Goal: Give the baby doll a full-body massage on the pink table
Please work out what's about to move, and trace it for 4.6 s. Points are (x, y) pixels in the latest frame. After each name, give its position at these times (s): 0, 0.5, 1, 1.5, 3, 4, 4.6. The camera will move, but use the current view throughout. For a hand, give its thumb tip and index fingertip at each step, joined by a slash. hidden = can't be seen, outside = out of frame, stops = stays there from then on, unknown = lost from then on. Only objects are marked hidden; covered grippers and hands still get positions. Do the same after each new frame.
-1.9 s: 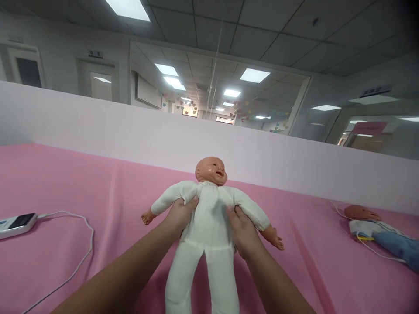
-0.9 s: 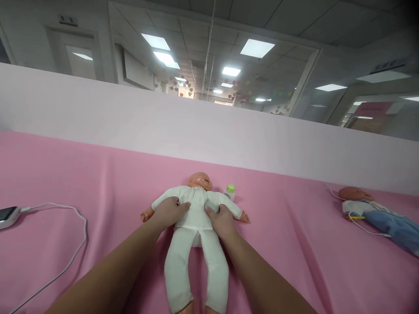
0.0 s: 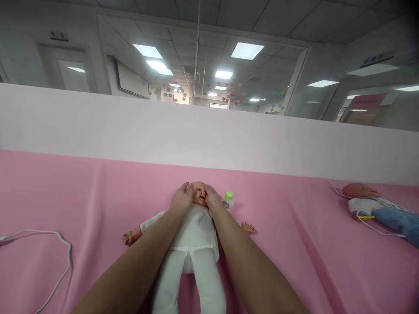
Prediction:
right hand: (207, 184)/(204, 184) (199, 187)/(203, 183) (203, 189)/(204, 183) (200, 187)/(203, 184) (200, 188)/(203, 184) (197, 190)/(203, 184) (203, 190)/(204, 184)

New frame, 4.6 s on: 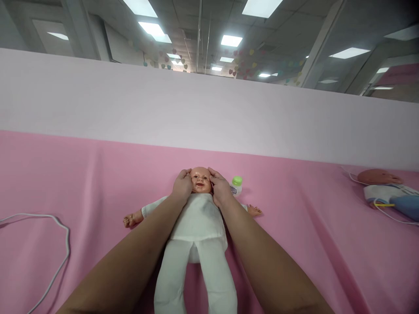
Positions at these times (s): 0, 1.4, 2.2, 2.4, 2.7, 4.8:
baby doll in white bodysuit: (198, 222) (198, 223) (197, 217) stops
left hand: (191, 174)/(193, 171) (196, 173)/(191, 172) (201, 179)/(195, 168) (199, 181)/(192, 166) (198, 181)/(190, 168) (193, 175)/(190, 168)
right hand: (208, 175)/(208, 168) (204, 171)/(206, 168) (200, 180)/(210, 165) (200, 177)/(209, 166) (199, 180)/(209, 166) (206, 177)/(206, 169)

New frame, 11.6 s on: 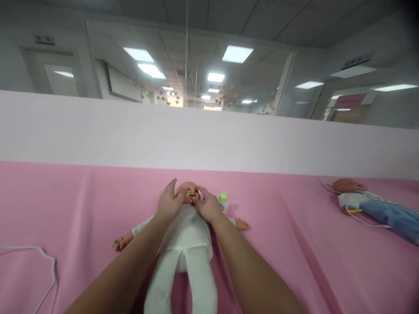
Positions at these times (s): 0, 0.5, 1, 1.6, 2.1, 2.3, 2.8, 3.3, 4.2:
left hand: (185, 187)/(177, 179) (219, 190)/(220, 198) (214, 189)/(221, 200) (160, 204)/(177, 202) (156, 202)/(174, 202) (159, 202)/(178, 201) (156, 201)/(174, 200) (165, 205)/(183, 204) (161, 204)/(183, 203)
right hand: (195, 197)/(198, 186) (222, 210)/(220, 192) (224, 209)/(219, 193) (170, 256)/(152, 226) (176, 262)/(162, 232) (170, 268)/(158, 232) (174, 257)/(164, 226) (175, 251)/(166, 221) (178, 251)/(166, 222)

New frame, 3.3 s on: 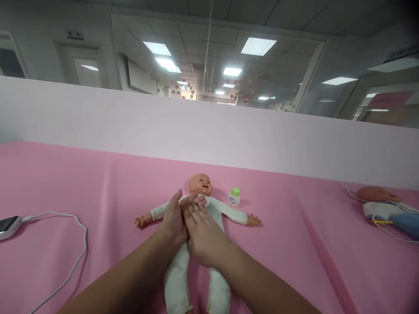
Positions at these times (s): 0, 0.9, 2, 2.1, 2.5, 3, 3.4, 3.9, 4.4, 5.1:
left hand: (182, 191)/(197, 192) (178, 189)/(198, 192) (167, 185)/(189, 187) (170, 187)/(191, 188) (175, 188)/(194, 191) (179, 191)/(197, 193) (187, 193)/(194, 193) (190, 209)/(192, 199) (193, 211)/(195, 200) (209, 229)/(213, 209)
right hand: (190, 234)/(182, 206) (192, 234)/(182, 206) (189, 247)/(176, 215) (189, 249)/(174, 217) (193, 236)/(183, 207) (190, 244)/(177, 213) (213, 232)/(194, 208) (209, 239)/(192, 217) (221, 224)/(211, 204) (219, 225)/(210, 205)

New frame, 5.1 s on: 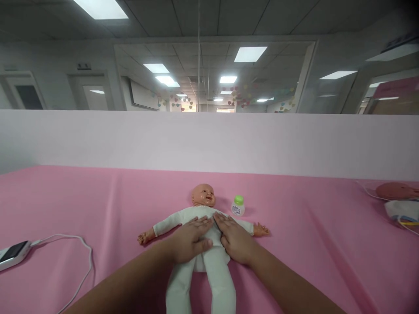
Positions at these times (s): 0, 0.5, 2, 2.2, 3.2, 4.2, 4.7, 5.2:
left hand: (213, 244)/(216, 222) (196, 219)/(195, 209) (221, 254)/(230, 238) (212, 232)/(216, 218) (198, 222)/(198, 210) (218, 248)/(224, 231) (195, 218)/(195, 207) (197, 221)/(197, 209)
right hand: (225, 239)/(214, 217) (229, 238)/(214, 217) (229, 232)/(222, 215) (228, 231)/(222, 215) (208, 234)/(203, 220) (219, 224)/(220, 212) (222, 229)/(221, 217) (203, 242)/(195, 226)

